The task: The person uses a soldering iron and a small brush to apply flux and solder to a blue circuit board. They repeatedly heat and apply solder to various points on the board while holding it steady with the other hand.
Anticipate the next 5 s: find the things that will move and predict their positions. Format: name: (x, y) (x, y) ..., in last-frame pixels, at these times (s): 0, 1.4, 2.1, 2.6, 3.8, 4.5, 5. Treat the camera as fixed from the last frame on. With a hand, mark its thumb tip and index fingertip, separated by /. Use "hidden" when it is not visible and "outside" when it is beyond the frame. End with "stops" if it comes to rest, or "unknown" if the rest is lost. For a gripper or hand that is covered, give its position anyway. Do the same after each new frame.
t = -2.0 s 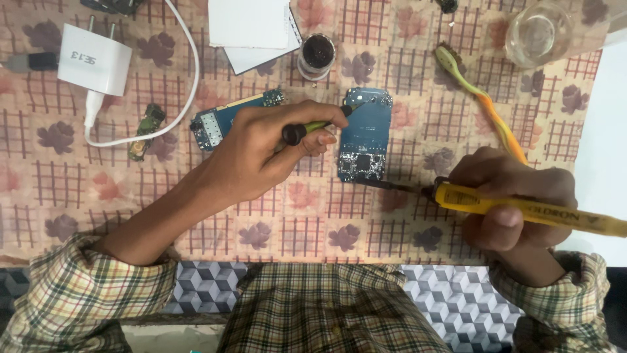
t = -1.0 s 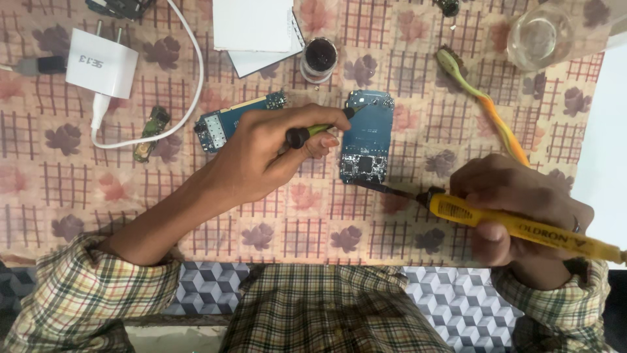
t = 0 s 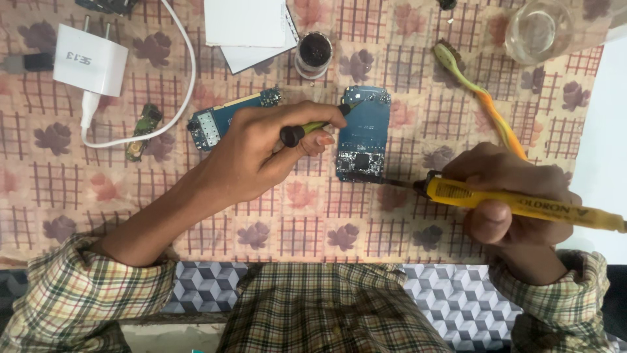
right hand: (494, 210)/(516, 197) (498, 200)/(516, 192) (501, 201)/(517, 195) (504, 207)/(513, 204) (492, 198)/(501, 194) (492, 198)/(512, 189) (510, 197)/(523, 187)

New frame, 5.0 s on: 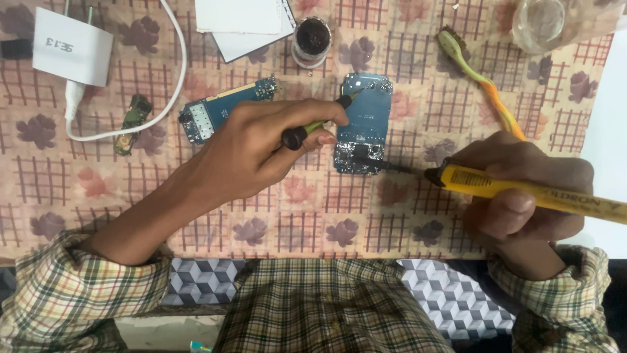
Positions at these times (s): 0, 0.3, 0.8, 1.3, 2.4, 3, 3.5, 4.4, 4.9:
yellow soldering iron: (488, 186) (484, 184) (498, 191) (487, 187) (474, 178) (478, 177) (476, 176) (474, 166) (476, 166)
right hand: (515, 194)/(528, 184) (506, 194)/(526, 176) (520, 203)/(538, 194) (511, 192)/(523, 184) (485, 193)/(511, 171) (499, 183)/(514, 174) (497, 185)/(516, 169) (500, 177)/(506, 163) (500, 181)/(509, 159)

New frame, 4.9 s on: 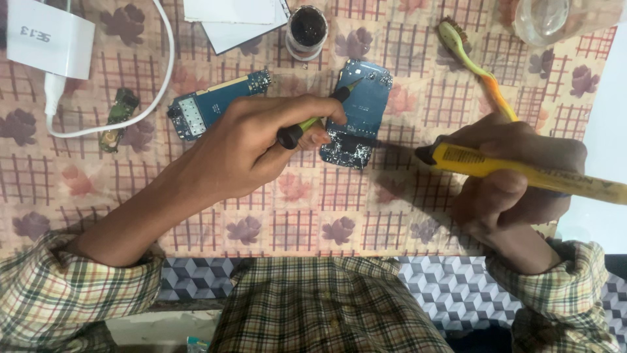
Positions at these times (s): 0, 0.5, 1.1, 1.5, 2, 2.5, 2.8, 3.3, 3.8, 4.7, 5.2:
yellow soldering iron: (480, 165) (493, 173) (508, 177) (509, 181) (508, 181) (508, 182) (506, 183) (500, 196) (494, 193) (507, 196) (508, 200)
black and green screwdriver: (311, 122) (290, 111) (291, 104) (285, 86) (277, 93) (285, 93) (287, 85) (282, 99) (302, 119) (297, 116) (296, 116)
blue circuit board with black chip: (357, 114) (353, 115) (359, 116) (359, 116) (359, 116) (359, 116) (358, 120) (363, 136) stops
left hand: (318, 129)/(338, 120) (313, 118)/(319, 114) (303, 110)/(313, 119) (298, 96)/(308, 100) (296, 98)/(312, 100) (305, 90)/(321, 93) (307, 92)/(316, 91) (298, 105)/(309, 105) (322, 129)/(323, 130) (319, 125)/(323, 124) (318, 124)/(322, 124)
right hand: (505, 180)/(514, 157) (523, 176)/(521, 163) (542, 192)/(560, 176) (539, 194)/(550, 186) (533, 195)/(551, 189) (534, 207)/(538, 191) (532, 209)/(536, 191) (513, 174)/(523, 188) (525, 203)/(547, 195) (537, 204)/(527, 197) (525, 189)/(516, 196)

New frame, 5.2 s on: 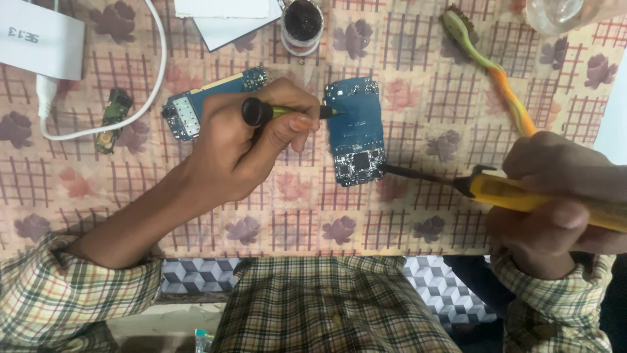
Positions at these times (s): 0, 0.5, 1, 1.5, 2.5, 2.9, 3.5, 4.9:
right hand: (534, 184)/(524, 192) (540, 187)/(538, 191) (506, 198)/(538, 212) (546, 194)/(571, 200) (547, 208)/(552, 208) (542, 206)/(535, 193) (537, 189)/(559, 195) (535, 195)/(542, 207)

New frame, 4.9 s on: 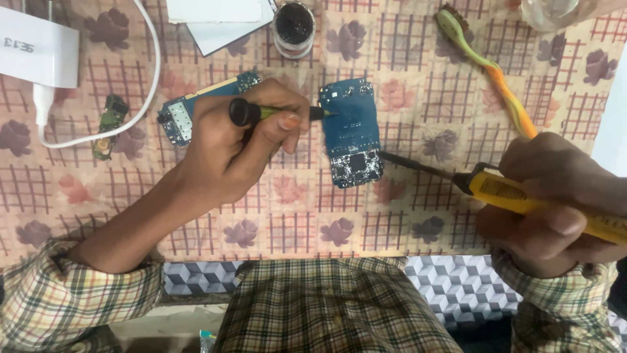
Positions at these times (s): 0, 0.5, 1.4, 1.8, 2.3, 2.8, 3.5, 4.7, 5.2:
right hand: (534, 193)/(541, 205) (497, 192)/(533, 222) (528, 205)/(550, 214) (543, 194)/(545, 201) (536, 200)/(543, 208) (502, 190)/(523, 219) (522, 199)/(530, 211) (499, 193)/(501, 209) (512, 196)/(537, 202)

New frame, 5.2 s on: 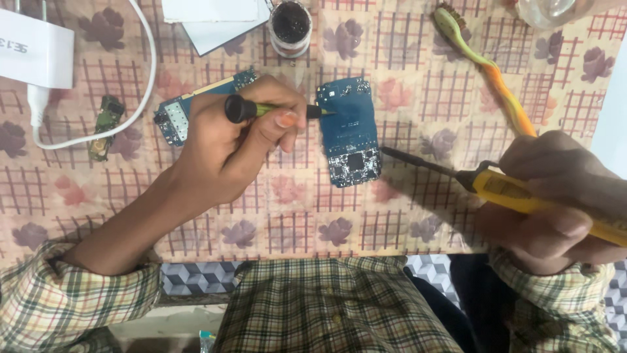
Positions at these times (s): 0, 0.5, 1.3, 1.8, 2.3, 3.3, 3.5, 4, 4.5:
yellow soldering iron: (516, 195) (555, 81) (399, 22) (547, 115) (544, 195) (522, 144) (503, 158) (493, 165) (496, 173)
black and green screwdriver: (271, 110) (268, 111) (276, 124) (278, 120) (276, 110) (271, 111) (270, 107) (288, 93) (294, 111)
left hand: (291, 115)/(300, 121) (288, 113)/(297, 122) (293, 118)/(296, 127) (294, 118)/(306, 122) (295, 116)/(304, 119) (289, 120)/(301, 121) (287, 115)/(298, 124) (298, 98)/(311, 117) (304, 119)/(318, 128)
right hand: (510, 190)/(535, 195) (562, 128)/(559, 116) (357, 35)/outside (558, 129)/(565, 113) (587, 206)/(602, 194) (596, 133)/(527, 124) (569, 146)/(505, 140) (527, 156)/(481, 141) (532, 179)/(497, 151)

